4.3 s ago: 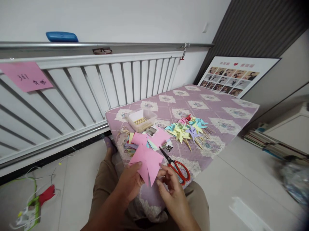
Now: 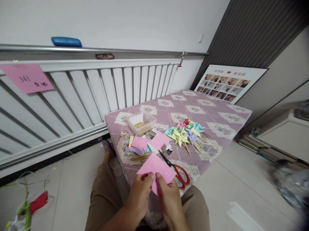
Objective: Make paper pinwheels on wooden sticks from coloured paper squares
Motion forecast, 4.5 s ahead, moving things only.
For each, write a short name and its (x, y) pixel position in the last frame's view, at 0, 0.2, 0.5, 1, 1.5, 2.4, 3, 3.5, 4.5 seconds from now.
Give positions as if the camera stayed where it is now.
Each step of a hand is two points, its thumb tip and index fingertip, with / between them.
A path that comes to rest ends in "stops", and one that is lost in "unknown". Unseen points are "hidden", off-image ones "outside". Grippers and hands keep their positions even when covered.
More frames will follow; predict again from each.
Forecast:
pink paper square (pinwheel): (155, 170) (155, 170) (153, 168) (149, 166) (151, 167) (152, 167) (151, 168) (159, 182) (162, 171)
left hand: (156, 173)/(157, 172) (158, 172)/(157, 172) (156, 168)/(155, 168) (151, 166)/(152, 162) (154, 170)/(154, 169) (153, 171)/(153, 176) (151, 171)/(151, 178) (154, 183)/(158, 184) (157, 178)/(157, 174)
right hand: (156, 172)/(155, 168) (156, 171)/(154, 167) (160, 170)/(158, 166) (158, 187)/(152, 177) (157, 182)/(155, 183) (158, 176)/(159, 185) (160, 180)/(161, 177) (161, 180)/(157, 177) (161, 173)/(159, 170)

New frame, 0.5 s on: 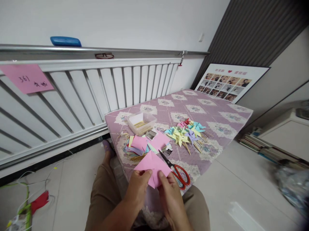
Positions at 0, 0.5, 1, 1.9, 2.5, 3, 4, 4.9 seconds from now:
pink paper square (pinwheel): (153, 168) (149, 166) (151, 167) (151, 168) (151, 168) (158, 182) (161, 172) (157, 170)
left hand: (156, 169)/(155, 168) (150, 166)/(152, 163) (153, 170)/(154, 170) (153, 171)/(153, 177) (151, 172)/(151, 178) (153, 183)/(157, 185) (157, 179)/(157, 175) (157, 169)/(156, 169)
right hand: (160, 171)/(158, 167) (158, 187)/(151, 177) (157, 182)/(155, 183) (158, 177)/(159, 185) (160, 180)/(161, 178) (161, 180)/(157, 177) (160, 173)/(159, 170) (159, 172)/(156, 167)

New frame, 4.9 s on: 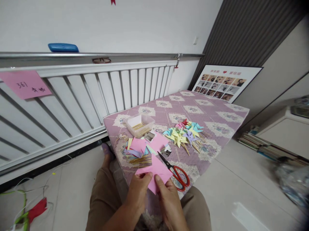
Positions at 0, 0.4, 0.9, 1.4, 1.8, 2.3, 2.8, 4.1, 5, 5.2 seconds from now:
pink paper square (pinwheel): (155, 172) (148, 166) (151, 170) (152, 170) (153, 171) (153, 171) (150, 174) (154, 185) (154, 180) (154, 179)
left hand: (154, 171)/(154, 171) (147, 164)/(147, 161) (151, 171)/(153, 168) (152, 172)/(152, 175) (153, 173)/(155, 175) (152, 174)/(153, 178) (148, 173)/(149, 176) (149, 187)/(154, 189) (151, 180)/(153, 181) (150, 180)/(151, 185)
right hand: (156, 174)/(154, 169) (161, 187)/(160, 179) (157, 185)/(153, 182) (157, 178)/(159, 188) (157, 178)/(159, 188) (157, 179)/(160, 189) (174, 175)/(173, 175) (163, 188)/(164, 195) (157, 179)/(161, 187) (158, 179)/(161, 185)

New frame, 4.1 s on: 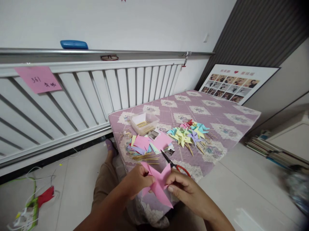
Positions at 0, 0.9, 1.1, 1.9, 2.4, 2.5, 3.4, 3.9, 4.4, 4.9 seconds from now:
pink paper square (pinwheel): (158, 181) (157, 176) (157, 175) (156, 174) (155, 174) (155, 173) (149, 169) (147, 168) (150, 165) (151, 161)
left hand: (153, 182)/(157, 185) (154, 176)/(156, 177) (153, 176)/(154, 180) (154, 174)/(156, 177) stops
right hand: (167, 184)/(167, 190) (161, 175)/(165, 183) (162, 176)/(164, 181) (159, 174)/(162, 151) (158, 174)/(159, 152) (156, 174)/(157, 153) (156, 179)/(151, 177) (158, 176)/(154, 173) (172, 160)/(170, 163) (169, 151)/(170, 149)

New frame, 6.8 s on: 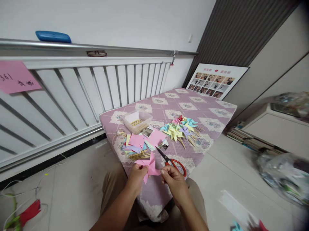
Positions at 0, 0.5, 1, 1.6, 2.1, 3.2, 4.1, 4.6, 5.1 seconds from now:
pink paper square (pinwheel): (149, 167) (155, 169) (159, 171) (160, 172) (160, 172) (166, 181) (165, 182) (163, 182) (155, 183)
small metal pin: (162, 170) (157, 172) (161, 174) (163, 176) hidden hidden hidden hidden hidden
left hand: (149, 166)/(149, 167) (156, 171)/(158, 172) (161, 173)/(163, 175) (162, 174)/(165, 172) (161, 177)/(164, 175) (156, 185)/(160, 184) (154, 187)/(157, 187) (156, 186)/(159, 187) (153, 184)/(154, 181)
right hand: (161, 169)/(163, 174) (161, 174)/(159, 178) (163, 176)/(161, 181) (166, 177)/(164, 183) (166, 177)/(169, 182) (166, 182)/(163, 180) (162, 184)/(159, 184) (162, 183)/(159, 181) (152, 183)/(151, 183)

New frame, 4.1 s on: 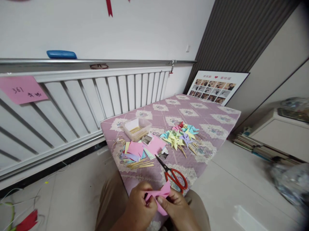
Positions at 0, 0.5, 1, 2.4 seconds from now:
pink paper square (pinwheel): (160, 194) (157, 194) (150, 195) (141, 178)
left hand: (149, 199)/(152, 200) (151, 198)/(154, 200) (148, 196)/(150, 193) (140, 175)/(141, 176)
right hand: (156, 196)/(154, 196) (156, 195)/(154, 193) (147, 195)/(147, 195) (149, 160)/(149, 162)

